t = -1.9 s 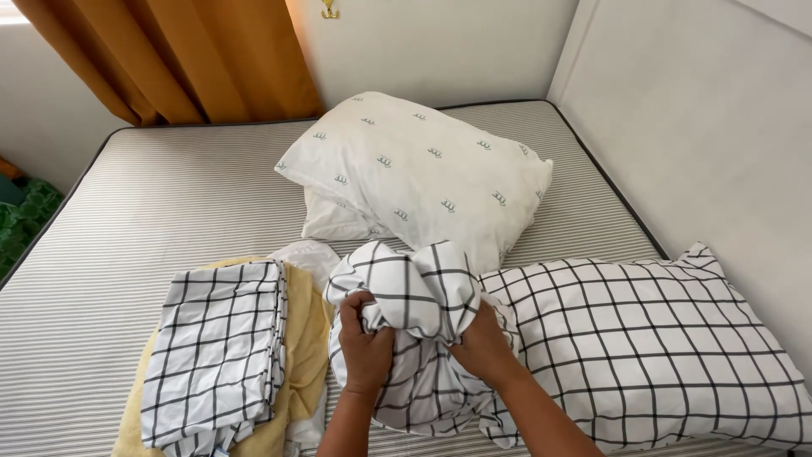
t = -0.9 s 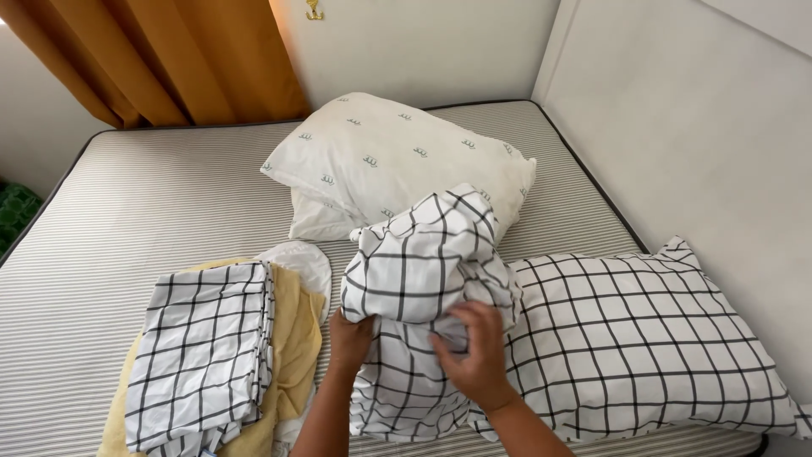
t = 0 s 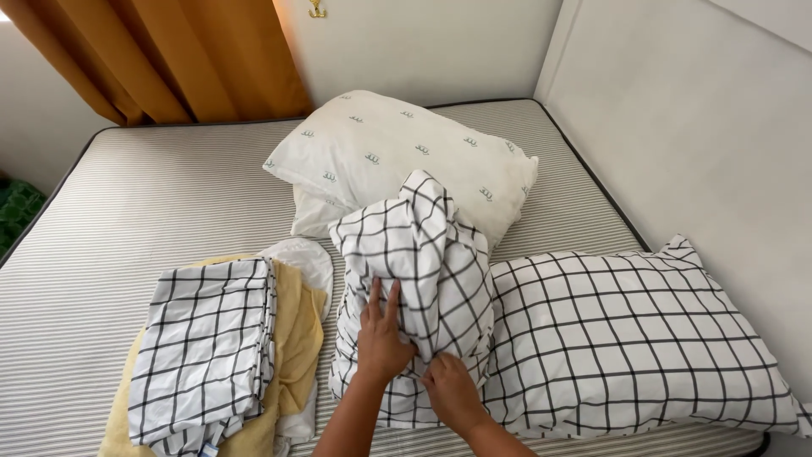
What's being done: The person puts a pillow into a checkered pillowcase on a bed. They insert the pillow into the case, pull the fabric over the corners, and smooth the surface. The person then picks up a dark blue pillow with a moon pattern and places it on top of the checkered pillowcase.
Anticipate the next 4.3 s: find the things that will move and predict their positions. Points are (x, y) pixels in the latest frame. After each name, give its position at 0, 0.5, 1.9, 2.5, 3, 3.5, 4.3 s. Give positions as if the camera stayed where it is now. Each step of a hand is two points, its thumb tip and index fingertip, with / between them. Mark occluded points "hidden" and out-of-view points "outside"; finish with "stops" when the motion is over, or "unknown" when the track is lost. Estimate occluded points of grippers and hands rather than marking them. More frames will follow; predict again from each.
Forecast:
white checkered pillowcase: (414, 305) (406, 315) (406, 332) (418, 339) (413, 334) (408, 335) (402, 334)
left hand: (410, 348)/(397, 278) (408, 376)/(376, 316) (413, 357)/(390, 310) (419, 337)/(385, 300) (349, 310)/(334, 312) (340, 318)/(337, 328) (348, 307)/(347, 308)
right hand: (422, 382)/(429, 380) (454, 283)/(469, 281) (456, 305)/(458, 294) (502, 309)/(510, 294) (427, 330)/(433, 305) (471, 312)/(470, 318) (456, 347)/(462, 326)

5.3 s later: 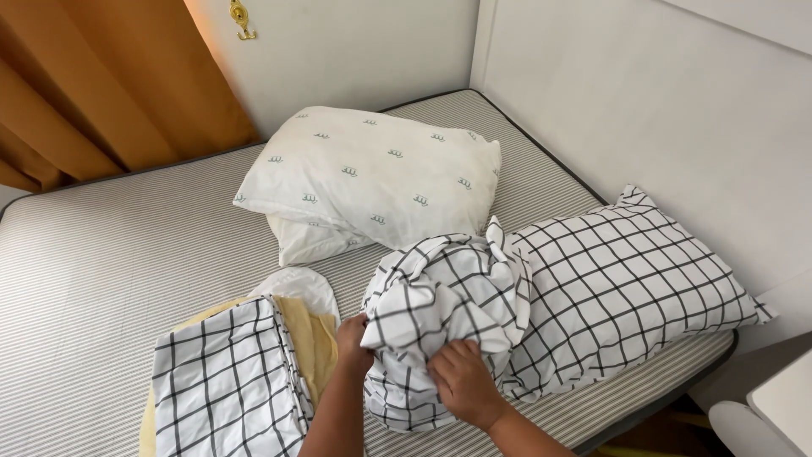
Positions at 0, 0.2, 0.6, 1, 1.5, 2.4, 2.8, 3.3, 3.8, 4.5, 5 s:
white checkered pillowcase: (444, 328) (440, 329) (453, 336) (463, 341) (452, 347) (450, 325) (440, 330) (437, 331) (446, 336) (453, 338) (462, 333)
left hand: (364, 314)/(371, 316) (365, 330)/(366, 331) (399, 292)/(401, 287) (396, 300)/(394, 310) (377, 316)/(371, 323) (498, 317)/(444, 256) (470, 298)/(405, 259) (443, 284)/(382, 270) (475, 333)/(401, 290) (487, 351)/(417, 296) (435, 299)/(415, 286)
right hand: (434, 373)/(434, 370) (429, 406)/(431, 403) (441, 316)/(465, 271) (432, 352)/(459, 281) (456, 320)/(461, 304) (527, 281)/(531, 266) (475, 291)/(474, 282) (505, 331)/(508, 329) (487, 246)/(484, 250) (494, 251)/(495, 252) (456, 291)/(450, 260)

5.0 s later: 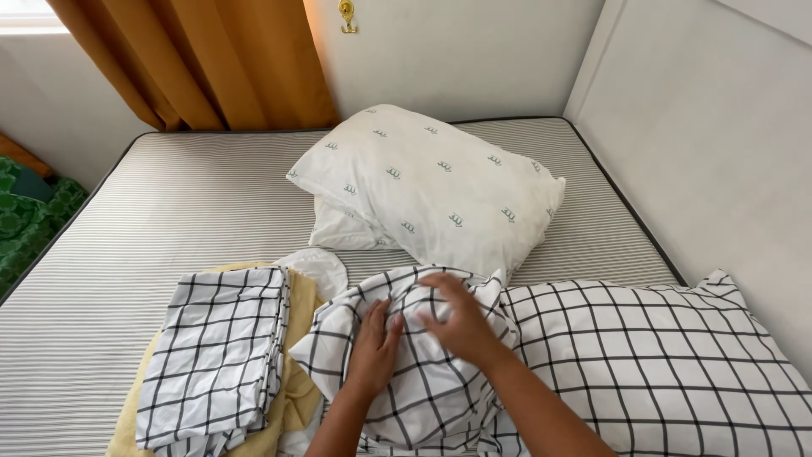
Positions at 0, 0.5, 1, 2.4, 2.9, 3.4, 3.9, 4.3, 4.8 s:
white checkered pillowcase: (412, 362) (440, 357) (451, 357) (461, 359) (455, 358) (441, 342) (401, 291) (395, 283) (402, 267)
dark blue patterned pillow: hidden hidden hidden hidden hidden hidden (351, 403) (351, 391) (379, 348)
left hand: (399, 318)/(389, 299) (369, 337)/(360, 296) (407, 330)/(408, 319) (400, 313)/(412, 312) (406, 308)/(405, 334) (423, 320)/(386, 283) (394, 335)/(373, 286) (376, 383)/(373, 307) (369, 327)/(370, 309)
right hand: (415, 317)/(422, 283) (481, 320)/(483, 302) (511, 293)/(507, 280) (455, 345)/(473, 297) (474, 307)/(474, 284) (462, 255)/(478, 232) (422, 313)/(423, 290) (400, 330)/(406, 282) (392, 347)/(405, 289)

